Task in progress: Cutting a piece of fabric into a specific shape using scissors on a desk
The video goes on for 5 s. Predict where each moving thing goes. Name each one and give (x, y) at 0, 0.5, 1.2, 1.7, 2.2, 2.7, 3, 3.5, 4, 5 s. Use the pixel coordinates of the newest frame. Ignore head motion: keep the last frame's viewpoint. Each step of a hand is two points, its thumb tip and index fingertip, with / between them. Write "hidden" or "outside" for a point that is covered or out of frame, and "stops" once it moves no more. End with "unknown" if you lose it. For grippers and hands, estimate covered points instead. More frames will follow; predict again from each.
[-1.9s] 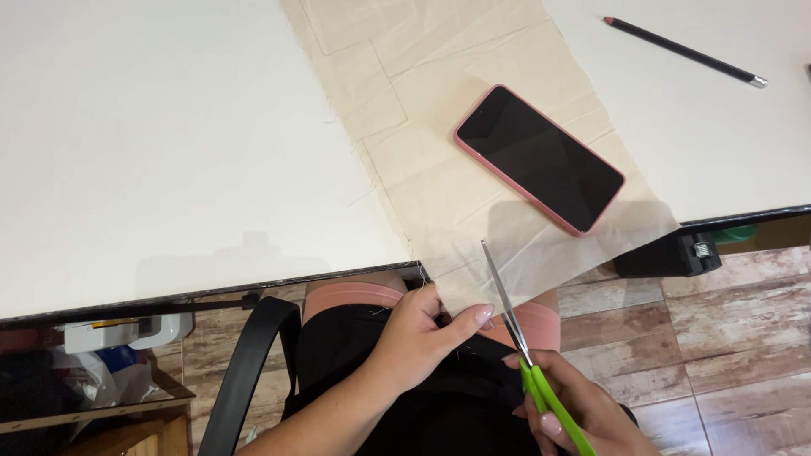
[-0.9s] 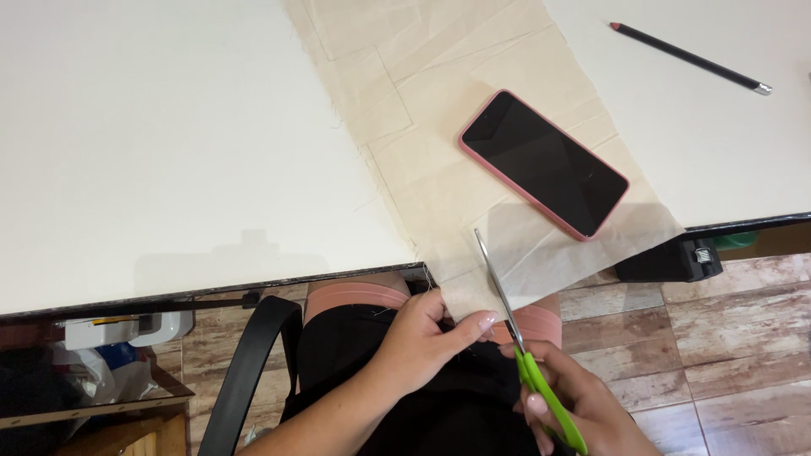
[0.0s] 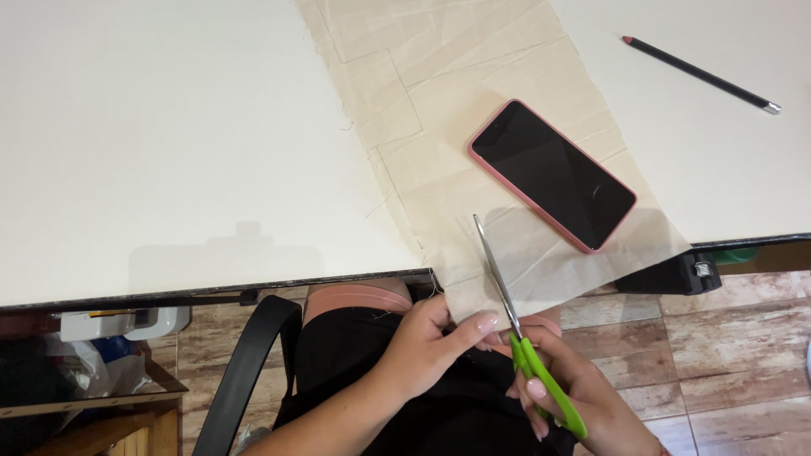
green-handled scissors: (516, 324) (569, 292) (557, 227) (574, 227) (560, 238) (559, 237) (561, 236) (566, 238) (558, 239) (548, 249)
large beige fabric sheet: (474, 119) (472, 116) (460, 90) (460, 91) (454, 97) (454, 96) (452, 96) (449, 99) (448, 101) (445, 104)
small beige fabric square: hidden (480, 306) (483, 281) (488, 289) (485, 296) (487, 295) (488, 296) (491, 299) stops
left hand: (493, 319)/(500, 320) (498, 313)/(502, 324) (499, 300)/(503, 294) (504, 305)/(507, 298) (503, 313)/(510, 304) (504, 312)/(512, 304) (506, 314)/(512, 308) (507, 315)/(514, 308) (507, 317)/(514, 310) (512, 320)/(515, 305)
right hand: (526, 384)/(504, 337) (642, 334)/(581, 292) (644, 241)/(586, 253) (650, 240)/(577, 243) (634, 248)/(581, 261) (632, 244)/(581, 257) (636, 243)/(580, 251) (633, 243)/(578, 250) (627, 247)/(579, 254) (609, 257)/(568, 261)

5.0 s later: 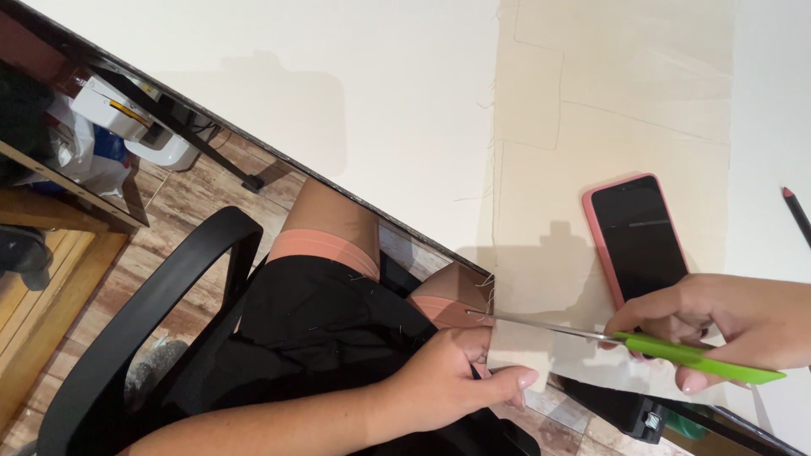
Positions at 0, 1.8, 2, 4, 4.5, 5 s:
green-handled scissors: (598, 337) (668, 429) outside (668, 220) (715, 429) outside
large beige fabric sheet: (613, 149) (639, 152) (639, 152) (605, 167) (632, 176) (616, 190)
smartphone in pink case: (639, 261) (639, 261) (639, 261) (657, 230) (678, 255) (678, 255)
small beige fabric square: (520, 352) (594, 426) outside hidden hidden hidden
left hand: (529, 378)/(537, 366) (529, 450)/(526, 445) (476, 397)/(479, 404) (512, 391)/(498, 391) (495, 365)/(505, 365) (469, 307)/(509, 326)
right hand: (667, 386)/(603, 358) (626, 453)/(661, 402) outside (626, 285)/(693, 226) outside/(649, 443) outside

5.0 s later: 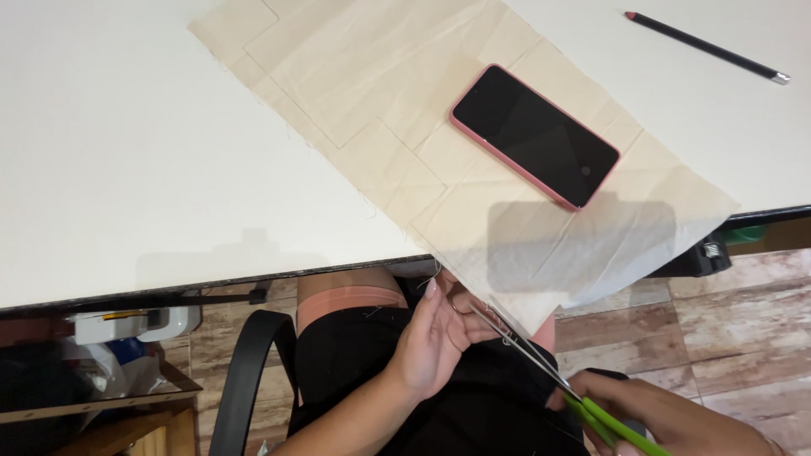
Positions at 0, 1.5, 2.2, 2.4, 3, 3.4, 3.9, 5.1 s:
green-handled scissors: (563, 384) (534, 354) (533, 357) (537, 363) (539, 367) (552, 373) (641, 413) (536, 344)
left hand: (434, 284)/(478, 275) (465, 304)/(486, 278) (483, 312)/(496, 288) (487, 314)/(498, 284) (491, 319)/(500, 293) (460, 294)/(490, 286) (491, 310)/(497, 298) (493, 317)/(489, 323)
right hand: (579, 419)/(540, 415) (557, 403)/(519, 383) (554, 410)/(521, 389) (557, 417)/(524, 388) (556, 421)/(527, 390) (567, 424)/(546, 387) outside/(626, 445) (558, 387)/(524, 390)

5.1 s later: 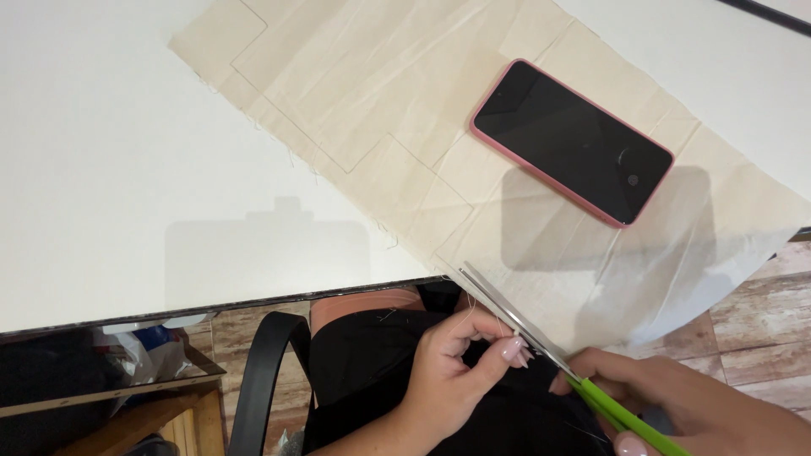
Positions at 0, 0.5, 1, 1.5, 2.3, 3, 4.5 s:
green-handled scissors: (565, 369) (562, 368) (567, 370) (562, 363) (545, 343) (514, 312) (591, 153)
large beige fabric sheet: (471, 127) (470, 127) (470, 127) (470, 126) (471, 127) (470, 132) (449, 146)
smartphone in pink case: (573, 143) (573, 143) (573, 143) (573, 143) (573, 143) (573, 143) (565, 158)
left hand: (518, 340)/(513, 346) (519, 343)/(515, 354) (519, 345)/(512, 356) (521, 349)/(513, 359) (523, 355)/(515, 359) (527, 362)/(517, 366) (341, 224)/(325, 154)
right hand: (591, 424)/(549, 414) (580, 439)/(552, 397) (580, 437)/(554, 398) (575, 420)/(546, 388) (557, 402)/(538, 381) (539, 378)/(508, 340) (582, 205)/(616, 119)

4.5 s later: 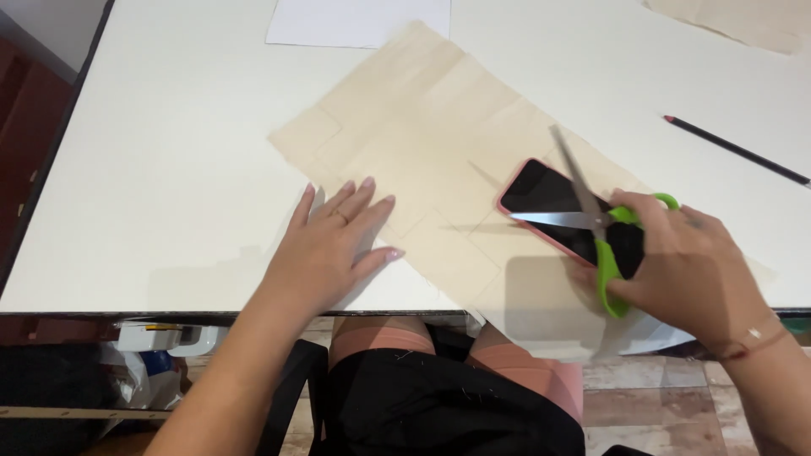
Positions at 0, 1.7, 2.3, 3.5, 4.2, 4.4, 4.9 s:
green-handled scissors: (597, 220) hidden (571, 395) (573, 400) (566, 366) stops
large beige fabric sheet: (488, 203) (462, 261) (466, 253) (458, 251) stops
smartphone in pink case: (577, 222) (555, 185) stops
left hand: (396, 252)/(390, 198) (552, 356)/(552, 331) (550, 356)/(558, 360) (547, 355)/(554, 360) (543, 357)/(550, 351) (543, 358)/(552, 362) (542, 356)/(550, 360)

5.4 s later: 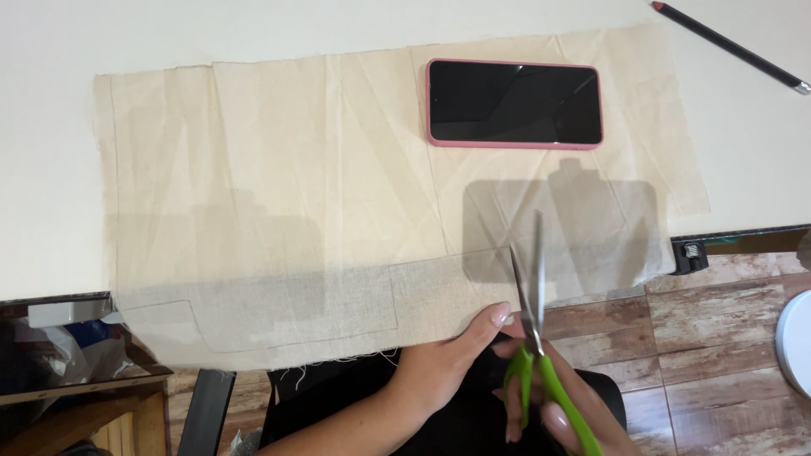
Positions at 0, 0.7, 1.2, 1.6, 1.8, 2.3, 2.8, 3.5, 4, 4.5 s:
green-handled scissors: (533, 337) (545, 121) (445, 112) (552, 183) (656, 285) (518, 286) (517, 286) (518, 287) (521, 290) (483, 292)
large beige fabric sheet: (400, 198) (380, 190) (365, 204) (359, 218) (357, 210) (362, 208) stops
smartphone in pink case: (514, 104) (510, 117) (438, 132) (410, 148) stops
left hand: (500, 310)/(509, 298) (463, 307)/(471, 279) (456, 317)/(469, 327) (443, 318)/(461, 317) (444, 319)/(459, 317) (448, 322)/(468, 329) (443, 326)/(461, 335) (438, 326)/(452, 341) (443, 326)/(457, 327) (442, 329)/(454, 325)
right hand: (546, 406)/(500, 333) (540, 190)/(549, 92) (446, 188)/(445, 90) (573, 235)/(559, 203) (704, 350)/(652, 315) (569, 319)/(550, 319) (560, 326)/(553, 315) (555, 327)/(551, 314) (547, 330)/(557, 319) (512, 338)/(514, 323)

